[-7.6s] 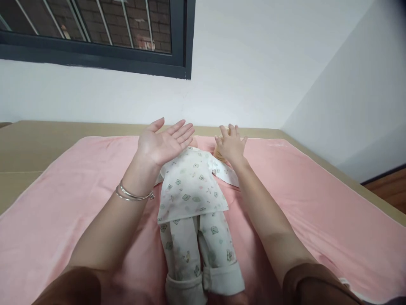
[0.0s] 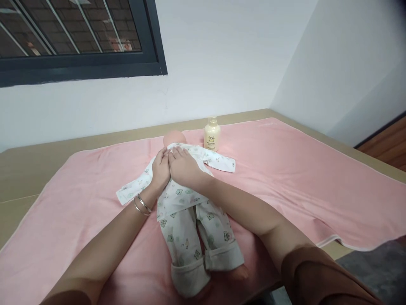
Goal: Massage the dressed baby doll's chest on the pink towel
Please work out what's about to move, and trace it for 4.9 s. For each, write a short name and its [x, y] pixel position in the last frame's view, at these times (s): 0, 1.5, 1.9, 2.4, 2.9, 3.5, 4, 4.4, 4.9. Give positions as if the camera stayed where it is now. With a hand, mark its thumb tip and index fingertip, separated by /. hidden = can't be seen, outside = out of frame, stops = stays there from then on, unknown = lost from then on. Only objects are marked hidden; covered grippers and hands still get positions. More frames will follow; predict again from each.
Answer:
left hand: [168, 155]/[169, 148] [173, 156]/[174, 157] [176, 160]/[178, 160] [174, 158]/[176, 155] [172, 156]/[176, 154] [172, 156]/[175, 158] [173, 157]/[174, 154] stops
right hand: [172, 162]/[171, 151] [180, 158]/[186, 162] [179, 153]/[184, 153] [180, 155]/[184, 151] [180, 159]/[181, 159] [178, 158]/[183, 161] [177, 158]/[180, 156] [177, 156]/[180, 148] [178, 156]/[179, 152]

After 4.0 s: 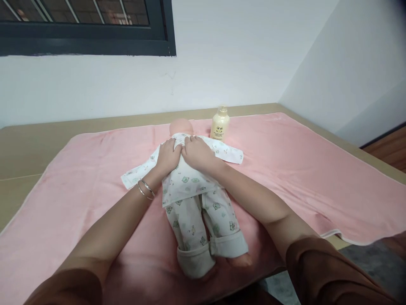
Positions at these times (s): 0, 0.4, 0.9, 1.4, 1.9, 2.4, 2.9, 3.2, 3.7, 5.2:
left hand: [178, 145]/[180, 142] [178, 145]/[179, 140] [179, 145]/[180, 143] [181, 146]/[180, 139] [180, 145]/[182, 139] [176, 144]/[178, 138] [172, 145]/[176, 139] [172, 146]/[176, 139] [173, 146]/[176, 139] [193, 101]/[197, 106]
right hand: [184, 146]/[185, 144] [183, 143]/[186, 136] [185, 144]/[185, 140] [185, 142]/[187, 140] [183, 145]/[186, 137] [186, 138]/[185, 134] [180, 146]/[175, 135] [180, 146]/[177, 139] [179, 142]/[176, 132] [204, 116]/[208, 104]

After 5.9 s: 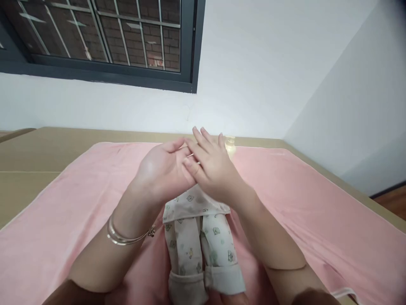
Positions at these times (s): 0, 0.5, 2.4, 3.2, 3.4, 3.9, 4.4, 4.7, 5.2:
left hand: [189, 140]/[208, 133] [171, 145]/[206, 140] unknown
right hand: [184, 159]/[182, 139] outside/[84, 268] [193, 182]/[175, 150] [193, 167]/[195, 157] [189, 176]/[185, 164] [186, 181]/[181, 165] [189, 178]/[188, 163] [195, 165]/[197, 156] [197, 164]/[203, 159]

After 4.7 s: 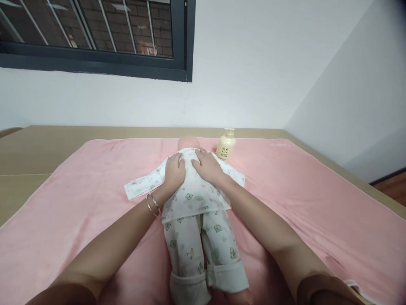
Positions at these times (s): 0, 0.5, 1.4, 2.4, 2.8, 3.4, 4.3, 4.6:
left hand: [181, 160]/[184, 154] [189, 165]/[185, 158] [188, 163]/[185, 168] [186, 159]/[187, 159] [185, 160]/[183, 156] [186, 162]/[185, 155] [192, 168]/[190, 157] [185, 161]/[184, 154]
right hand: [192, 161]/[195, 151] [194, 160]/[201, 153] [190, 160]/[196, 156] [192, 169]/[195, 165] [192, 163]/[195, 154] [193, 164]/[195, 154] [194, 159]/[195, 155] [190, 165]/[192, 154]

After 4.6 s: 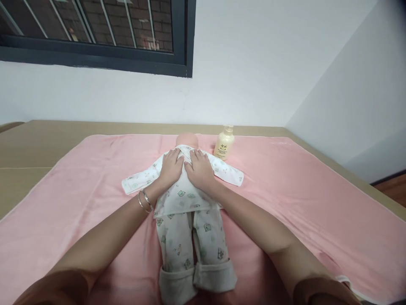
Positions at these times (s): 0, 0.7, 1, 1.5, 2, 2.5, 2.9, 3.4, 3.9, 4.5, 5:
left hand: [182, 157]/[182, 151] [187, 161]/[186, 152] [180, 155]/[180, 150] [182, 156]/[182, 151] [182, 156]/[182, 149] [183, 157]/[181, 149] [182, 157]/[181, 149] [181, 155]/[181, 151] [182, 156]/[181, 151] [173, 148]/[175, 143] [165, 140]/[165, 134]
right hand: [188, 161]/[190, 151] [190, 157]/[192, 147] [186, 163]/[191, 152] [190, 156]/[192, 148] [187, 160]/[193, 149] [187, 159]/[193, 149] [187, 161]/[192, 150] [185, 162]/[188, 151] [186, 162]/[190, 151] [183, 162]/[183, 150] [179, 166]/[180, 152]

